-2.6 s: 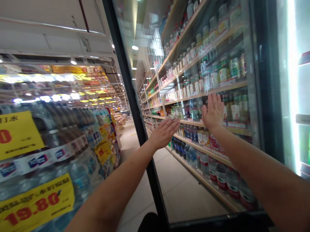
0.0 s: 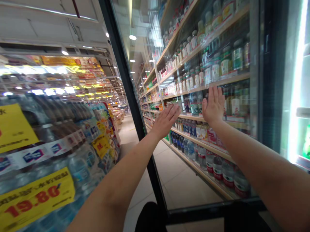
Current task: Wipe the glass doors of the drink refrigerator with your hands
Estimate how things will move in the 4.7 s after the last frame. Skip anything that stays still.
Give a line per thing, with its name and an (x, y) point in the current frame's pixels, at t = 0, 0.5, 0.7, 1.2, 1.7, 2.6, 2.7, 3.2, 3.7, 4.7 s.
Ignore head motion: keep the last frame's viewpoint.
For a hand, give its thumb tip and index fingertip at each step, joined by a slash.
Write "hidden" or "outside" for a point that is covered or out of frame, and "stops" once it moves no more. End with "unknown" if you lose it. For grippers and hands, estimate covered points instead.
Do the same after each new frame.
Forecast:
small white wiping tissue: (176, 107) (177, 112) (177, 113) (173, 105) (172, 105) (170, 103) (173, 107) (177, 110) (177, 121) (178, 124)
left hand: (171, 121)/(182, 113) (171, 125)/(182, 118) (169, 123)/(182, 118) (168, 120)/(179, 113) (167, 120)/(177, 113) (168, 117)/(177, 108) (171, 120)/(179, 112) (171, 122)/(181, 114) (171, 128)/(182, 122) (173, 132)/(183, 128)

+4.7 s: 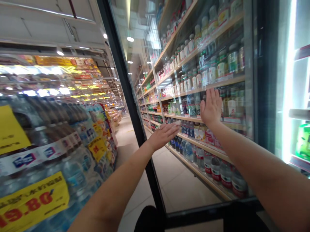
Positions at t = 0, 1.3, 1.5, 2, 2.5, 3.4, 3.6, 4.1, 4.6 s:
small white wiping tissue: (176, 125) (178, 103) (173, 104) (176, 106) (169, 105) (178, 97) (179, 98) (172, 109) (180, 98)
left hand: (172, 133)/(182, 130) (173, 116)/(183, 106) (173, 114)/(173, 101) (169, 120)/(170, 107) (168, 123)/(168, 111) stops
right hand: (203, 102)/(208, 90) (195, 107)/(193, 94) (176, 122)/(168, 114) (179, 119)/(179, 116) (174, 116)/(167, 109) (183, 111)/(175, 101) (184, 111)/(176, 101) (180, 118)/(171, 111) (184, 113)/(176, 103)

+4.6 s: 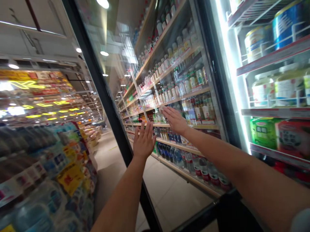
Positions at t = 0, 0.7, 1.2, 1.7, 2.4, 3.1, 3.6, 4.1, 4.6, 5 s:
small white wiping tissue: (162, 110) (167, 106) (157, 116) (165, 107) (168, 106) (160, 119) (166, 109) (163, 115) stops
right hand: (168, 122)/(160, 114) (170, 119)/(162, 110) (168, 122)/(157, 116) (168, 120)/(159, 112) (172, 118)/(163, 110) (170, 127)/(158, 122) (173, 122)/(162, 114) (172, 121)/(161, 115) (170, 124)/(158, 119) (171, 124)/(159, 119)

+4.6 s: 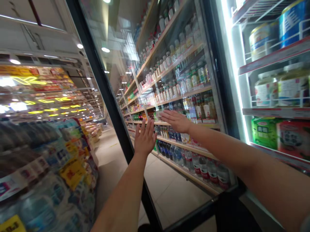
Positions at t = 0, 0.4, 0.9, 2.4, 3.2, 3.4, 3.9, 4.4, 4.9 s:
small white wiping tissue: (161, 115) (163, 114) (168, 106) (165, 113) (165, 112) (163, 120) (167, 108) (166, 115) (164, 123)
right hand: (171, 122)/(159, 116) (172, 122)/(160, 116) (175, 119)/(165, 112) (172, 125)/(162, 119) (174, 123)/(163, 116) (173, 126)/(161, 121) (175, 120)/(164, 114) (175, 124)/(164, 119) (175, 127)/(162, 124)

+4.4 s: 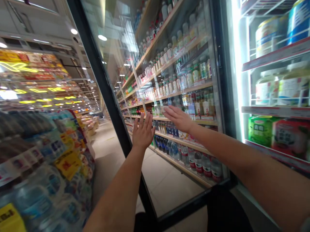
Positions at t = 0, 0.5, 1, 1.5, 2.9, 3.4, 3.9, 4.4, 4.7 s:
small white wiping tissue: (165, 110) (162, 118) (166, 109) (167, 105) (161, 119) (165, 111) (165, 104) (166, 112) (167, 108)
right hand: (174, 119)/(163, 114) (173, 122)/(161, 119) (175, 119)/(163, 114) (176, 117)/(165, 110) (173, 123)/(160, 120) (174, 121)/(161, 117) (173, 116)/(163, 110) (176, 118)/(165, 112) (175, 120)/(164, 114)

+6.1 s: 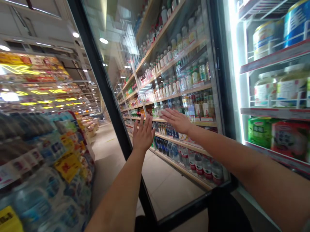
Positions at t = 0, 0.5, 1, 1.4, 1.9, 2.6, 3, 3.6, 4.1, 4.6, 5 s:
small white wiping tissue: (163, 113) (162, 106) (158, 117) (157, 115) (157, 120) (161, 112) (170, 100) (175, 114) (174, 113) (162, 119) (157, 127)
right hand: (171, 123)/(159, 117) (170, 119)/(159, 113) (167, 124)/(155, 120) (167, 122)/(155, 119) (168, 126)/(157, 124) (169, 120)/(159, 115) (174, 110)/(166, 100) (180, 124)/(172, 116) (178, 124)/(171, 114) (167, 129)/(158, 123) (167, 133)/(156, 132)

